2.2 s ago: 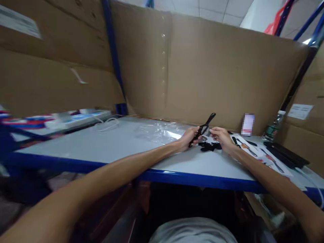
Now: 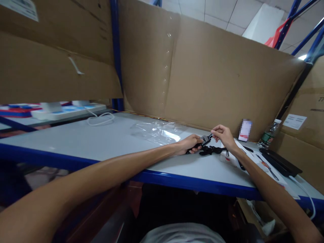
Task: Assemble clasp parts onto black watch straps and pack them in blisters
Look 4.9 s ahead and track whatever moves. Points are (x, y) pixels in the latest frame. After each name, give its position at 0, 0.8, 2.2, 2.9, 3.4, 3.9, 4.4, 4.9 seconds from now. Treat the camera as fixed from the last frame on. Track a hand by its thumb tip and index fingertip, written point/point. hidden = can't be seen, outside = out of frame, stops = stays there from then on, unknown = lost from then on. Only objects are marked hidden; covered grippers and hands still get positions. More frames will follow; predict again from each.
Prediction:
black strap-shaped handle: (202, 142) (195, 131) (198, 153) (200, 153) (199, 152) (205, 152) stops
black clasp plate: hidden hidden (207, 143) (201, 149) (199, 149) (204, 149) stops
left hand: (204, 142)/(202, 143) (196, 132)/(194, 132) (200, 155)/(194, 152) (199, 152)/(195, 149) (200, 152)/(196, 148) (203, 152)/(196, 149) stops
right hand: (210, 130)/(213, 131) (201, 147)/(200, 146) (209, 142)/(210, 139) (202, 149)/(202, 147) (201, 149)/(202, 148) (214, 133)/(213, 134) (214, 144)/(211, 144) (212, 136)/(213, 137)

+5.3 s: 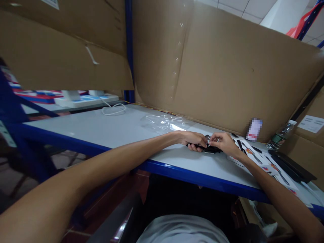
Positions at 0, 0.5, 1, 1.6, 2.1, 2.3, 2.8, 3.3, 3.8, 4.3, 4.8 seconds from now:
right hand: (207, 142)/(210, 144) (210, 144)/(207, 148) (210, 145)/(207, 142) (210, 138)/(213, 144) (207, 141)/(215, 150) (208, 139)/(216, 149) (208, 141)/(216, 150) (207, 141)/(213, 151) (209, 143)/(214, 149) (209, 145)/(212, 148) (209, 145)/(209, 146)

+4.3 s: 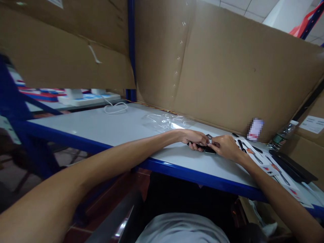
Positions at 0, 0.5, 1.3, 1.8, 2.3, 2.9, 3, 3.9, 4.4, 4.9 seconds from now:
black strap-shaped handle: (209, 148) (208, 148) (208, 149) (206, 152) (208, 149) (210, 144) (210, 143) (210, 138) stops
left hand: (207, 148)/(207, 147) (207, 149)/(207, 147) (207, 150)/(210, 150) (206, 151)/(207, 152) (208, 147)/(209, 148) (209, 142)/(202, 144) (210, 141)/(202, 144) (210, 138)/(202, 140) stops
right hand: (210, 145)/(213, 148) (210, 144)/(210, 145) (210, 149)/(207, 146) (209, 152)/(207, 148) (209, 149)/(210, 146) (216, 131)/(219, 137) (219, 130)/(220, 136) (218, 131)/(216, 134) (217, 131)/(218, 137) (218, 130)/(219, 138)

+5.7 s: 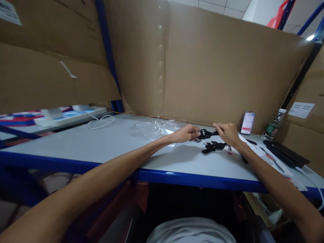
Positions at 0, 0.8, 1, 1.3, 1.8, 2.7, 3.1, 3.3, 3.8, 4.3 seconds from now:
black strap-shaped handle: (205, 134) (203, 133) (206, 138) (216, 126) (216, 126) (213, 121) (206, 125) (205, 127) (206, 123) (216, 127)
black clasp plate: (205, 133) (203, 131) (206, 137) (216, 124) (216, 125) (210, 126) (207, 126) (206, 127) (206, 123) hidden
clear plastic blister: hidden hidden hidden (167, 134) (166, 132) (197, 128) (202, 128) (202, 130) (201, 127) (195, 133)
left hand: (202, 135)/(196, 140) (202, 133)/(198, 138) (207, 138)/(200, 145) (183, 115)/(185, 115) (155, 138)/(165, 127) (194, 117)/(201, 122) (198, 117)/(207, 124) (199, 119)/(209, 125) (198, 119)/(204, 124) (200, 121)/(206, 130)
right hand: (214, 124)/(217, 133) (214, 131)/(211, 127) (215, 137)/(213, 137) (222, 131)/(218, 128) (222, 132)/(218, 130) (213, 121)/(214, 131) (208, 129)/(211, 132) (209, 133)/(209, 130) (211, 127)/(209, 124) (226, 121)/(225, 125)

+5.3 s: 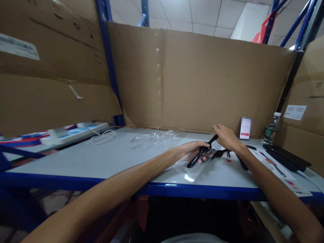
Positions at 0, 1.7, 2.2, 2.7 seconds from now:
black strap-shaped handle: (204, 150) hidden hidden (183, 147)
clear plastic blister: (200, 159) hidden hidden (182, 150)

